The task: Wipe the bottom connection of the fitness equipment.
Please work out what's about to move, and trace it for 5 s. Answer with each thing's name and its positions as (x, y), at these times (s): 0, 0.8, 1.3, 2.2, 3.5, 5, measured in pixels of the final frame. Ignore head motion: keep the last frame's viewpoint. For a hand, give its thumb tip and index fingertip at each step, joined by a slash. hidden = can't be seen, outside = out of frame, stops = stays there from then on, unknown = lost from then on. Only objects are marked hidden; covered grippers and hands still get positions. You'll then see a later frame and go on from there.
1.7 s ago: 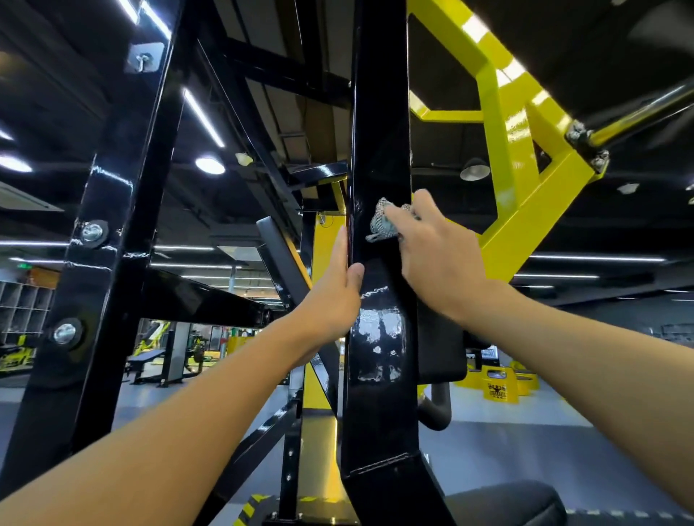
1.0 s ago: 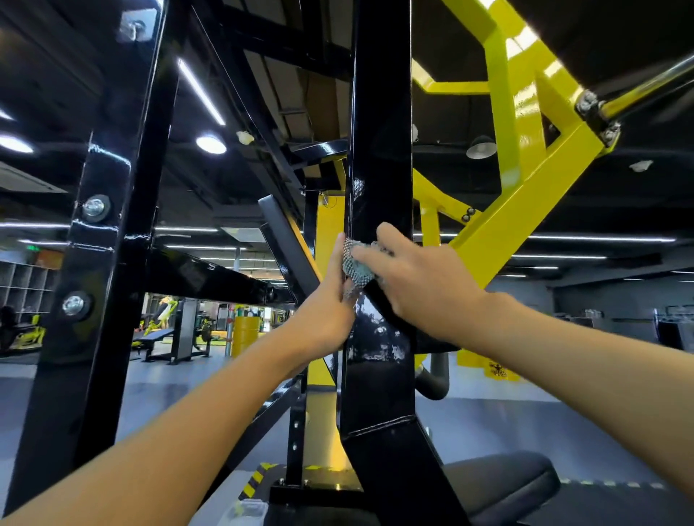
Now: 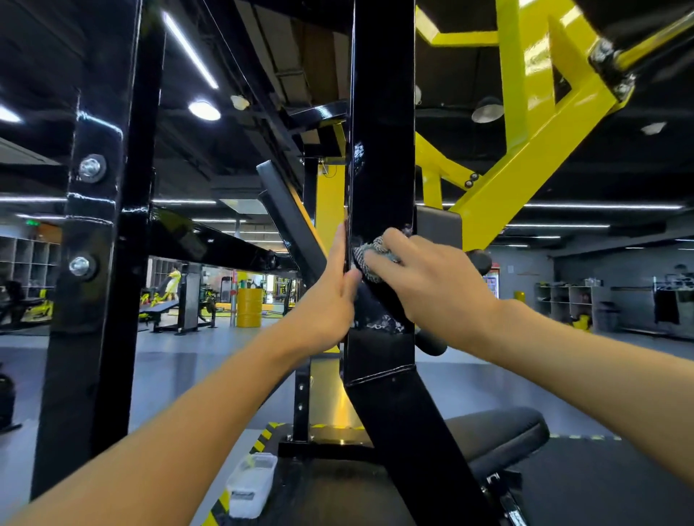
gray-green mesh cleaning cloth: (371, 257) (354, 298) (354, 331) (404, 373) (430, 443) outside
left hand: (361, 265)/(342, 216) (364, 325)/(346, 270) (364, 371)/(341, 287) (370, 438)/(389, 326) (390, 472)/(444, 392) outside/(484, 471)
right hand: (400, 276)/(381, 265) (379, 316)/(360, 295) (380, 352)/(365, 330) (415, 389)/(412, 384) (429, 466)/(428, 460) outside

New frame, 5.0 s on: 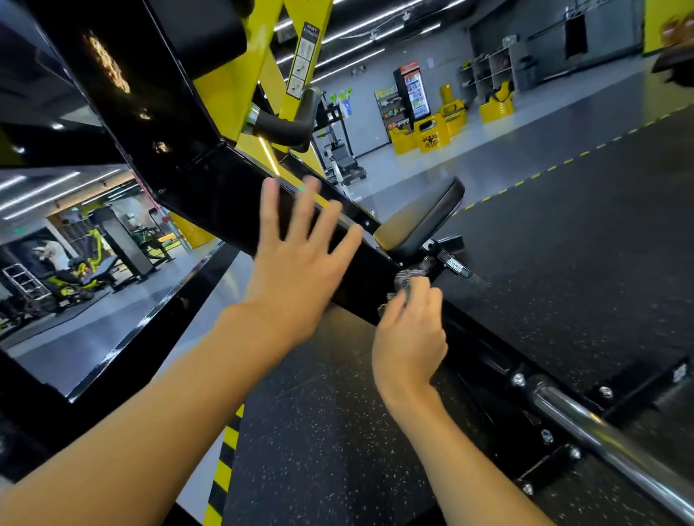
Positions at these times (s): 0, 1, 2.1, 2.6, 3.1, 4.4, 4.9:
gray-green mesh cleaning cloth: (403, 283) (420, 319) (464, 350) (510, 348) (524, 377) (581, 418) (586, 401)
left hand: (322, 297)/(354, 218) (371, 336)/(405, 270) (430, 334)/(442, 297) (428, 339)/(444, 295) (468, 372)/(500, 317) (494, 385)/(521, 349) (490, 388)/(525, 346)
right hand: (403, 287)/(402, 290) (425, 329)/(431, 325) (463, 360)/(466, 361) (512, 354)/(512, 362) (528, 373)/(533, 381) (575, 419)/(582, 423) (571, 420)/(574, 423)

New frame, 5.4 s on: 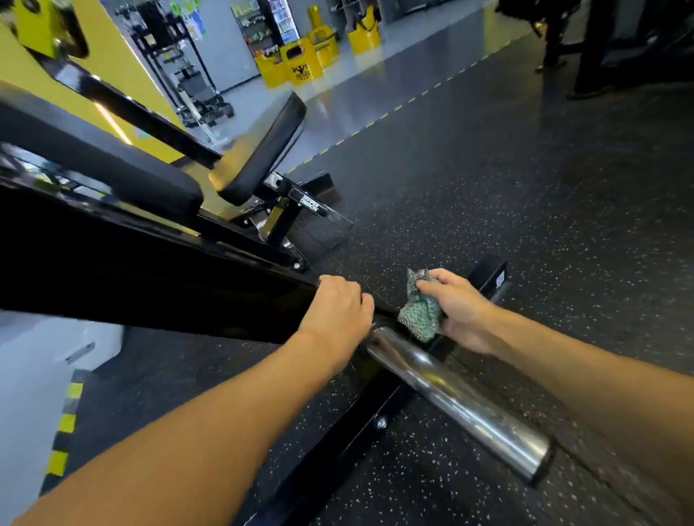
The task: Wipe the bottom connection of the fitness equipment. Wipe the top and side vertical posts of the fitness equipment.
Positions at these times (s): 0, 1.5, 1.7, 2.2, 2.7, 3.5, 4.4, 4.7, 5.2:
gray-green mesh cleaning cloth: (421, 309) hidden hidden hidden hidden outside outside outside outside

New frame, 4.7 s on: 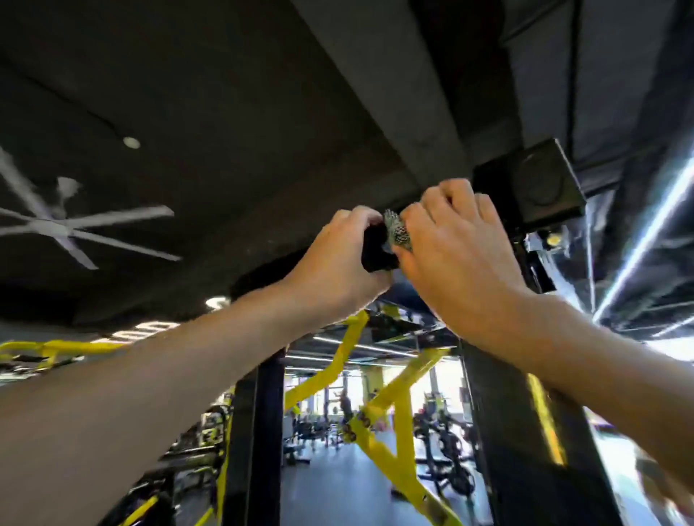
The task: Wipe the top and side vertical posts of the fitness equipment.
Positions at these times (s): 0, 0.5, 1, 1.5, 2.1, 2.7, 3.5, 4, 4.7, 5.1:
gray-green mesh cleaning cloth: (396, 230) (463, 184) (437, 229) (406, 225) (383, 234) (368, 240) (392, 238) (394, 253) (389, 255) (348, 241)
left hand: (399, 277)/(391, 228) (446, 273)/(428, 191) (414, 273)/(408, 189) (414, 277)/(397, 226) (395, 279)/(373, 212) (389, 290)/(349, 209) (366, 239)/(386, 217) (382, 261)/(382, 225) (382, 265)/(383, 240) (340, 242)/(341, 222)
right hand: (407, 257)/(417, 228) (496, 204)/(479, 183) (462, 250)/(424, 220) (415, 236)/(402, 221) (397, 252)/(384, 238) (369, 248)/(361, 234) (398, 279)/(398, 197) (401, 282)/(401, 205) (394, 283)/(388, 205) (389, 281)/(380, 209)

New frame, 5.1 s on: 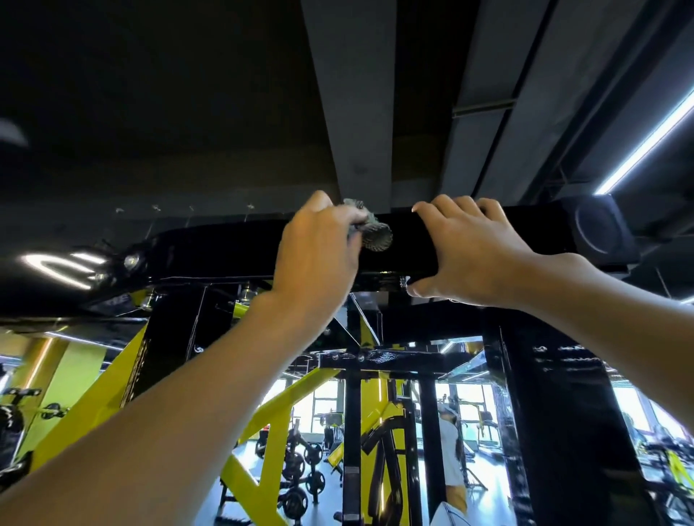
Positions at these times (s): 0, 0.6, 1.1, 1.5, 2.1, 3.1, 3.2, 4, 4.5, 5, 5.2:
gray-green mesh cleaning cloth: (368, 228) (347, 231) (356, 256) (321, 234) (305, 241) (298, 218) (304, 225) (272, 222) (259, 240) (233, 225) (234, 229)
left hand: (358, 226)/(366, 202) (340, 230)/(344, 208) (347, 262)/(355, 235) (315, 233)/(319, 211) (288, 253)/(313, 235) (290, 234)/(305, 218) (298, 247)/(313, 233) (269, 239)/(282, 225) (251, 260)/(265, 248) (230, 244)/(244, 232) (227, 250)/(241, 238)
right hand: (401, 289)/(408, 204) (366, 291)/(381, 218) (368, 291)/(380, 216) (368, 291)/(380, 218) (344, 294)/(359, 188) (313, 296)/(336, 189) (312, 293)/(338, 185) (284, 295)/(304, 184) (260, 299)/(279, 193) (254, 301)/(281, 198) (253, 300)/(279, 197)

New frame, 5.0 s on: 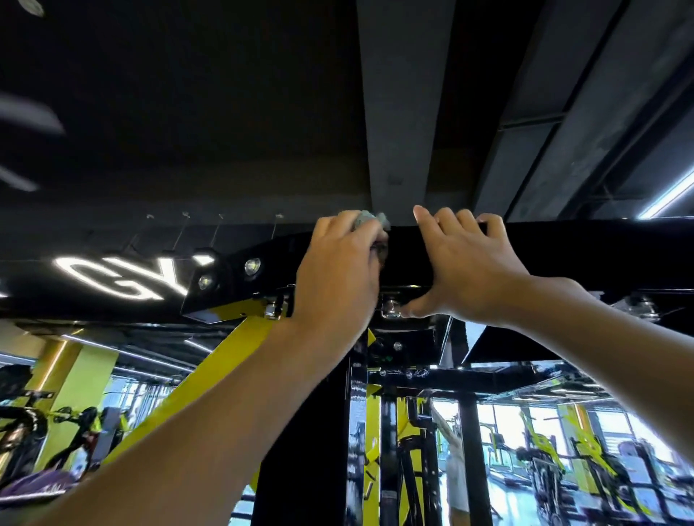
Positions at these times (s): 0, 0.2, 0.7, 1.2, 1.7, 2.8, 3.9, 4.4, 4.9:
gray-green mesh cleaning cloth: (374, 230) (374, 234) (348, 261) (316, 225) (281, 273) (258, 246) (272, 254) (245, 275) (227, 259)
left hand: (372, 250)/(383, 237) (366, 256)/(380, 244) (336, 282)/(356, 267) (310, 247)/(327, 233) (275, 292)/(291, 276) (239, 257)/(265, 247) (271, 290)/(279, 271) (238, 285)/(255, 257) (212, 257)/(230, 243)
right hand: (392, 313)/(417, 202) (391, 311)/(415, 201) (393, 313)/(415, 205) (324, 254)/(334, 201) (317, 261)/(320, 218) (272, 292)/(312, 220) (245, 298)/(276, 213) (231, 305)/(262, 228) (243, 306)/(281, 246)

